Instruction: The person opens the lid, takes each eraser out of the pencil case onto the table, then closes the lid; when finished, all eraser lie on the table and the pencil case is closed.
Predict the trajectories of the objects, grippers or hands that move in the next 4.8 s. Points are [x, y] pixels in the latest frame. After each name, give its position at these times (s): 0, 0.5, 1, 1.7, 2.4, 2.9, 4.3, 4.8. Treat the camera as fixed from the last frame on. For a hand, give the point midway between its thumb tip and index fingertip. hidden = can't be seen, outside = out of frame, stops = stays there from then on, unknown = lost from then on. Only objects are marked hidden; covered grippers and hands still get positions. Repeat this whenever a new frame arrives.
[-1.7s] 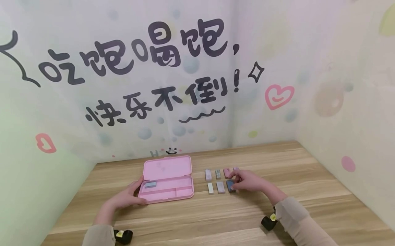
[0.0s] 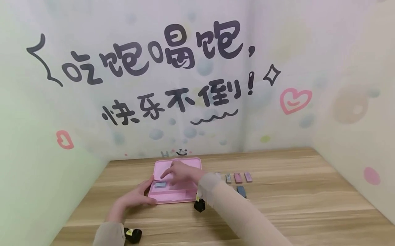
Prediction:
light blue eraser: [160, 185] [160, 185] [160, 185] [162, 184] [173, 173] [185, 173] [246, 183] [252, 188]
right hand: [166, 182] [160, 185] [161, 184] [162, 184] [172, 173] [184, 172] [245, 184] [251, 189]

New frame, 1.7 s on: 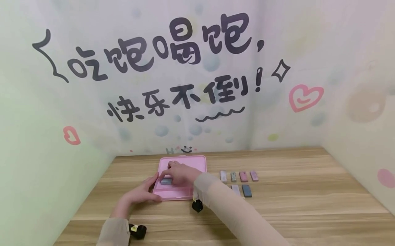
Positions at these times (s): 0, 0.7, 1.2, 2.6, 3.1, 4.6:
light blue eraser: [166, 181] [178, 171] [189, 170] [252, 182] [258, 187] [257, 188]
right hand: [166, 181] [176, 170] [189, 170] [251, 183] [257, 188] [252, 185]

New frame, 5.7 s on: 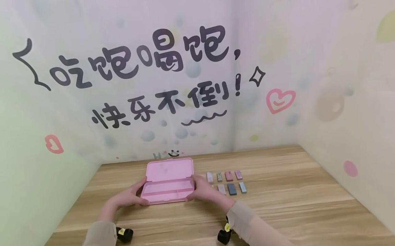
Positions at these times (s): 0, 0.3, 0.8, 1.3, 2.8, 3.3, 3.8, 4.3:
left hand: [147, 188] [147, 187] [143, 170] [145, 162] [144, 162] [143, 170] [143, 184] [145, 190]

